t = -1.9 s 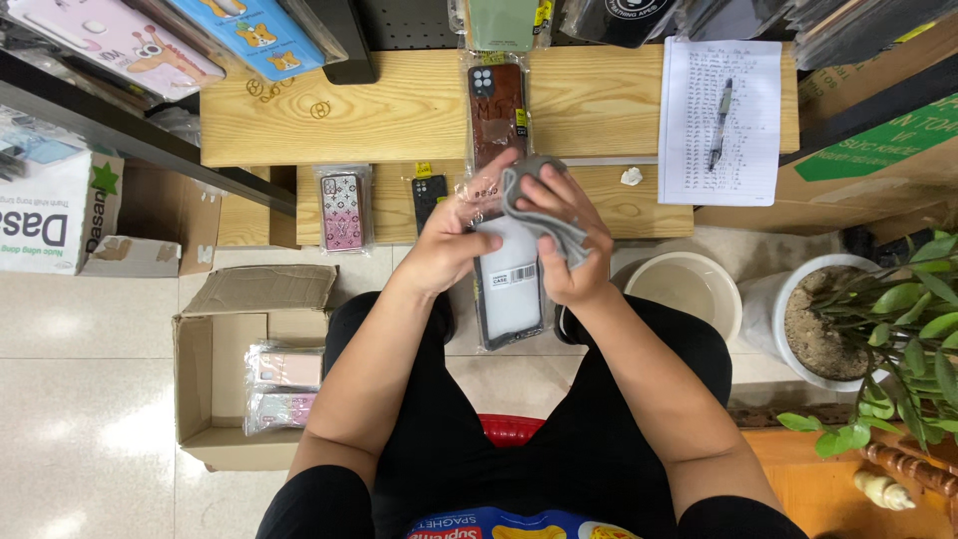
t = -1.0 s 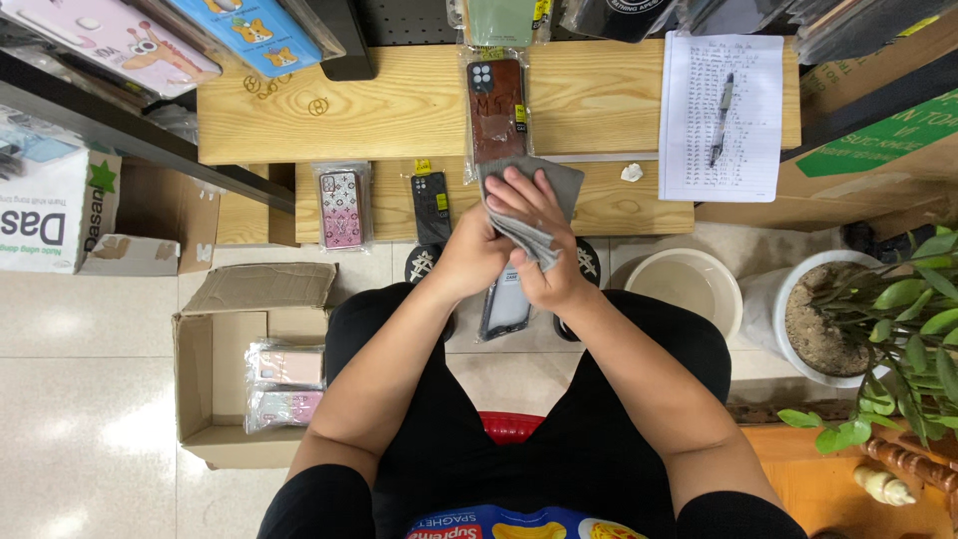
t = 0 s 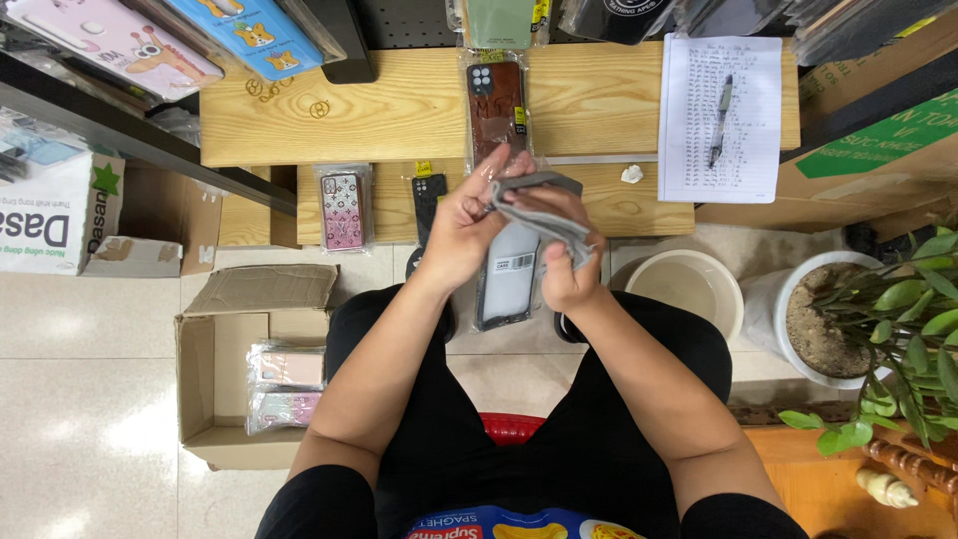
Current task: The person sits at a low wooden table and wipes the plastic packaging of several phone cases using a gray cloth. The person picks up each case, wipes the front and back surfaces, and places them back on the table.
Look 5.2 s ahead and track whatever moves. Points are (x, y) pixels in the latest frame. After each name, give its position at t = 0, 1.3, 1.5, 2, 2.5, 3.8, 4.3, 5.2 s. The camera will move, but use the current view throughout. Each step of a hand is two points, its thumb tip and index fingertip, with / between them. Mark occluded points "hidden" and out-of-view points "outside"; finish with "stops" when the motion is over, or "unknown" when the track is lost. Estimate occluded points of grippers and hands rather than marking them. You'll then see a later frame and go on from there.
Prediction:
gray cloth: (542, 213) (560, 219) (561, 216) (530, 215) (566, 206) (543, 190) (563, 175) (523, 199)
dark teal phone case in plastic wrap: (509, 266) (493, 221) (497, 219) (506, 254) (501, 230) (476, 178) (507, 203) (530, 179)
left hand: (517, 219)/(509, 154) (472, 178)/(471, 159) (474, 171)/(483, 189) (513, 217)/(515, 227) (507, 217)/(514, 187) (477, 187)/(472, 151) (506, 215)/(513, 184) (493, 165)/(550, 168)
right hand: (563, 247)/(522, 204) (575, 187)/(581, 197) (578, 175)/(587, 195) (512, 253)/(491, 214) (569, 200)/(559, 237) (537, 206)/(525, 181) (553, 186)/(559, 145) (495, 228)/(504, 171)

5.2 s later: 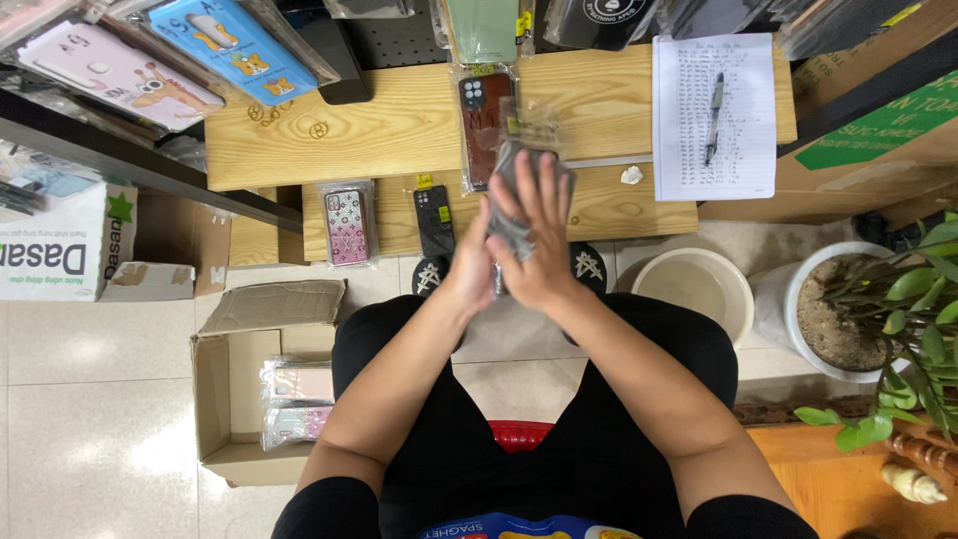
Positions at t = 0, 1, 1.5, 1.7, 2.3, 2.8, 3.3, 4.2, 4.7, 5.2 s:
gray cloth: (516, 207) (482, 242) (561, 176) (605, 141) (581, 166) (479, 229) (574, 208) (609, 166) (526, 186) (550, 193)
dark teal phone case in plastic wrap: (521, 187) (493, 157) (542, 260) (574, 250) (538, 220) (436, 136) (461, 155) (500, 129) (490, 96) (490, 96)
left hand: (484, 176)/(541, 176) (440, 170)/(505, 162) (550, 226)/(559, 195) (567, 264)/(577, 212) (538, 231)/(541, 200) (422, 172)/(421, 137) (451, 150)/(451, 140) (477, 131)/(449, 113) (513, 188)/(503, 176) (544, 208)/(526, 185)
right hand: (491, 236)/(497, 180) (450, 287)/(448, 229) (555, 201)/(565, 134) (623, 174)/(609, 123) (571, 211)/(568, 137) (452, 288)/(437, 244) (574, 181)/(577, 210) (649, 145)/(651, 152) (545, 185)/(545, 165) (546, 186)/(547, 189)

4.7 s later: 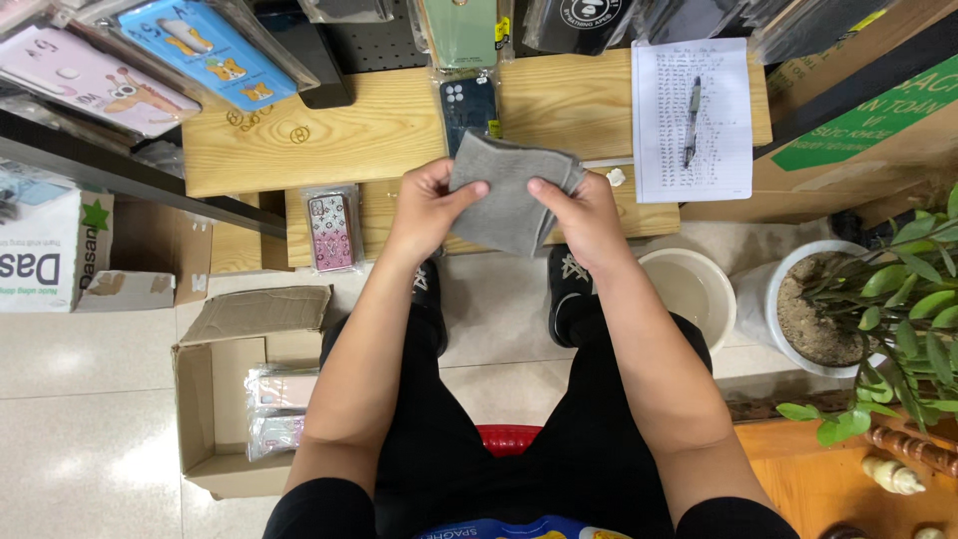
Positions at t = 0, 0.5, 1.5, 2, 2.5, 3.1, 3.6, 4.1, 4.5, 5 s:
gray cloth: (509, 192) (533, 198) (526, 211) (519, 191) (500, 181) (491, 161) (481, 160) (483, 166) (492, 168) (512, 177)
left hand: (495, 195)/(485, 182) (527, 213)/(508, 191) (524, 222)/(521, 193) (471, 182)/(477, 175) (419, 153)/(416, 154) (391, 147)/(385, 154) (385, 146)/(380, 152) (385, 150)/(374, 156) (402, 156)/(383, 167) (429, 158)/(418, 161)
right hand: (527, 191)/(527, 171) (529, 192)/(530, 195) (524, 205)/(534, 200) (570, 190)/(570, 180) (584, 171)/(605, 156) (611, 161)/(625, 138) (601, 173)/(595, 156) (605, 172)/(604, 163) (624, 158)/(616, 145) (618, 158)/(620, 139)

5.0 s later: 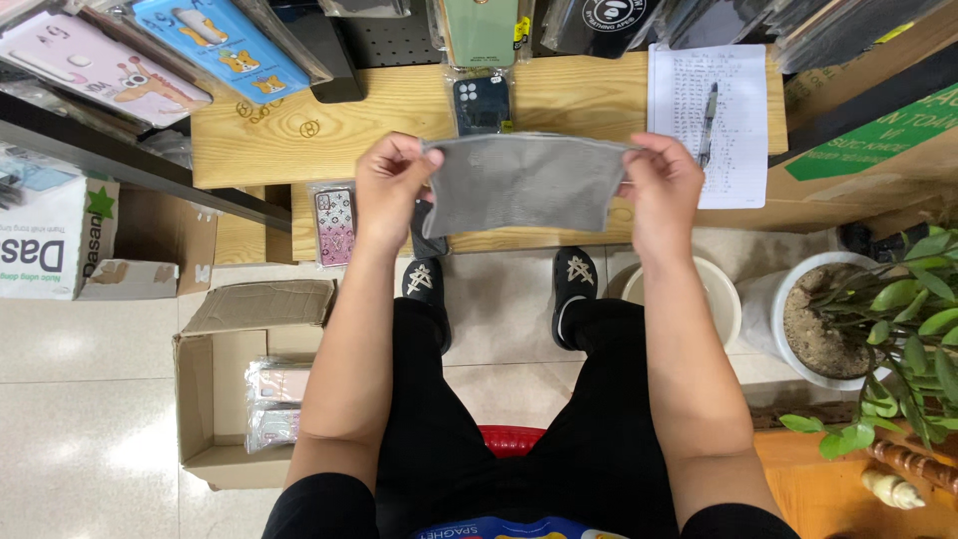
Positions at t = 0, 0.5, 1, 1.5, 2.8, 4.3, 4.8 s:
gray cloth: (524, 181) (532, 211) (526, 204) (511, 202) (501, 208) (634, 238) (640, 228)
black phone case in yellow-tagged plastic wrap: (425, 234) (425, 234) (425, 234) (425, 234) (425, 234) (425, 234) (357, 160)
left hand: (442, 159)/(430, 161) (539, 218)/(524, 201) (534, 216)/(521, 186) (505, 207)/(503, 186) (461, 200)/(463, 186) (396, 198)/(380, 190) (400, 190)/(392, 189)
right hand: (632, 165)/(635, 146) (543, 204)/(558, 170) (540, 209)/(548, 177) (525, 222)/(535, 200) (555, 208)/(573, 198) (653, 255)/(642, 226) (672, 249)/(662, 214)

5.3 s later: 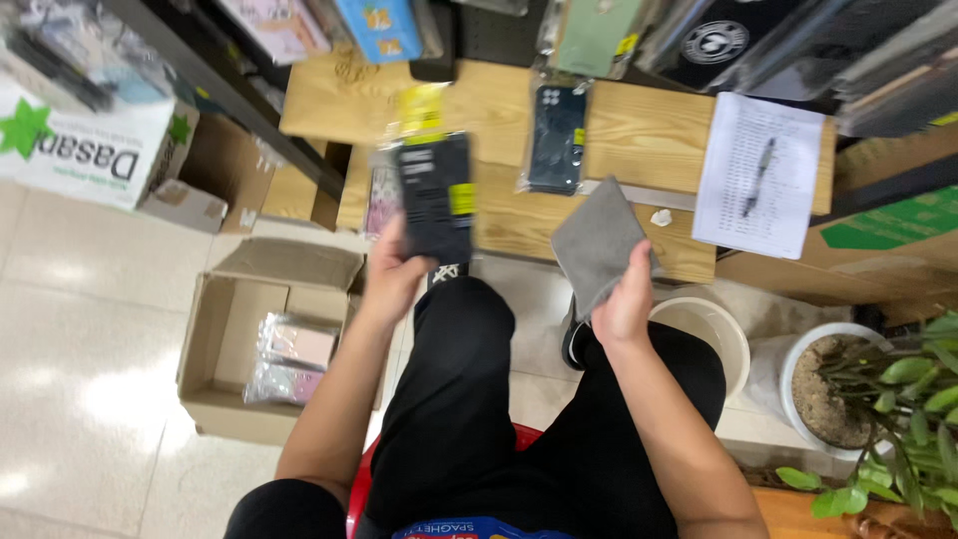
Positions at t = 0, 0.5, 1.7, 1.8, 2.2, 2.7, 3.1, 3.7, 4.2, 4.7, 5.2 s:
gray cloth: (599, 244) (589, 223) (496, 278) (519, 253) (577, 198) (489, 259) (490, 296) (528, 273) (544, 265) (541, 261) (585, 220)
black phone case in yellow-tagged plastic wrap: (436, 192) (548, 236) (442, 176) (447, 178) (543, 259) (468, 172) (428, 166) (479, 185) (508, 220) (481, 192) (493, 190)
left hand: (443, 267)/(430, 212) (534, 294)/(526, 216) (440, 216)/(416, 165) (456, 227)/(429, 168) (553, 287)/(558, 229) (438, 217)/(447, 177) (403, 192)/(400, 161) (494, 234)/(483, 241) (525, 243)/(522, 245) (501, 238)/(499, 269) (511, 234)/(508, 249)
right hand: (649, 243)/(617, 224) (593, 212)/(570, 205) (519, 300)/(475, 263) (555, 247)/(551, 238) (554, 261)/(556, 180) (468, 326)/(446, 272) (516, 286)/(491, 281) (537, 253)/(526, 246) (573, 235)/(533, 221) (570, 240)/(538, 227) (632, 214)/(603, 188)

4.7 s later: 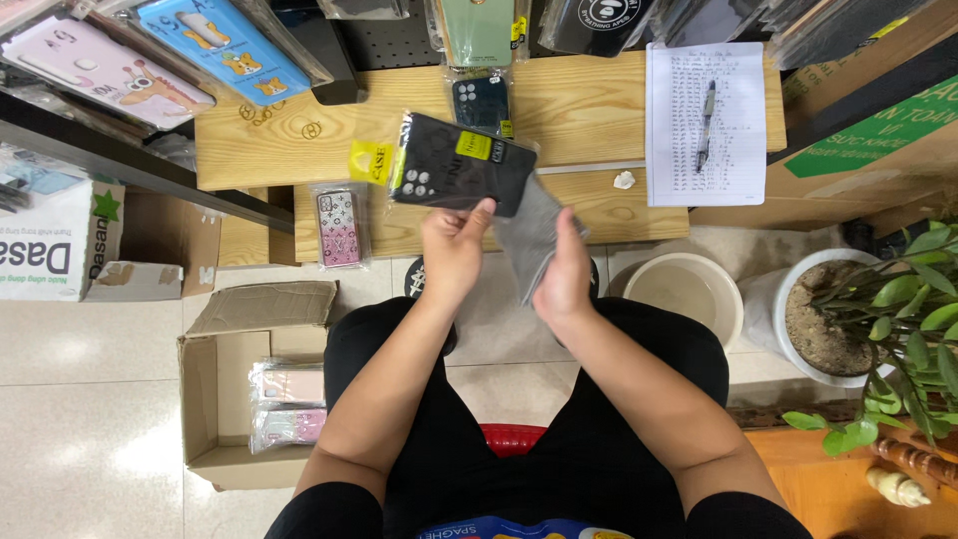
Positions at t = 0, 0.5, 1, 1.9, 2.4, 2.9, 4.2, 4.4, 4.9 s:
gray cloth: (534, 235) (581, 189) (539, 226) (518, 214) (579, 180) (515, 215) (541, 182) (561, 167) (573, 185)
black phone case in yellow-tagged plastic wrap: (458, 165) (468, 163) (450, 167) (473, 184) (503, 203) (473, 189) (518, 207) (530, 238) (504, 200)
left hand: (492, 211)/(491, 244) (502, 206)/(499, 223) (488, 208)/(478, 220) (477, 226)/(480, 191) (489, 236)/(494, 210) (473, 221)/(473, 192) (497, 208)/(533, 206) (536, 238)/(549, 217) (509, 237)/(520, 184)
right hand: (564, 212)/(531, 198) (632, 180)/(601, 152) (560, 234)/(540, 181) (529, 249)/(510, 195) (625, 189)/(601, 161) (523, 242)/(513, 191) (510, 232)/(511, 173) (538, 213)/(540, 156) (612, 190)/(587, 150)

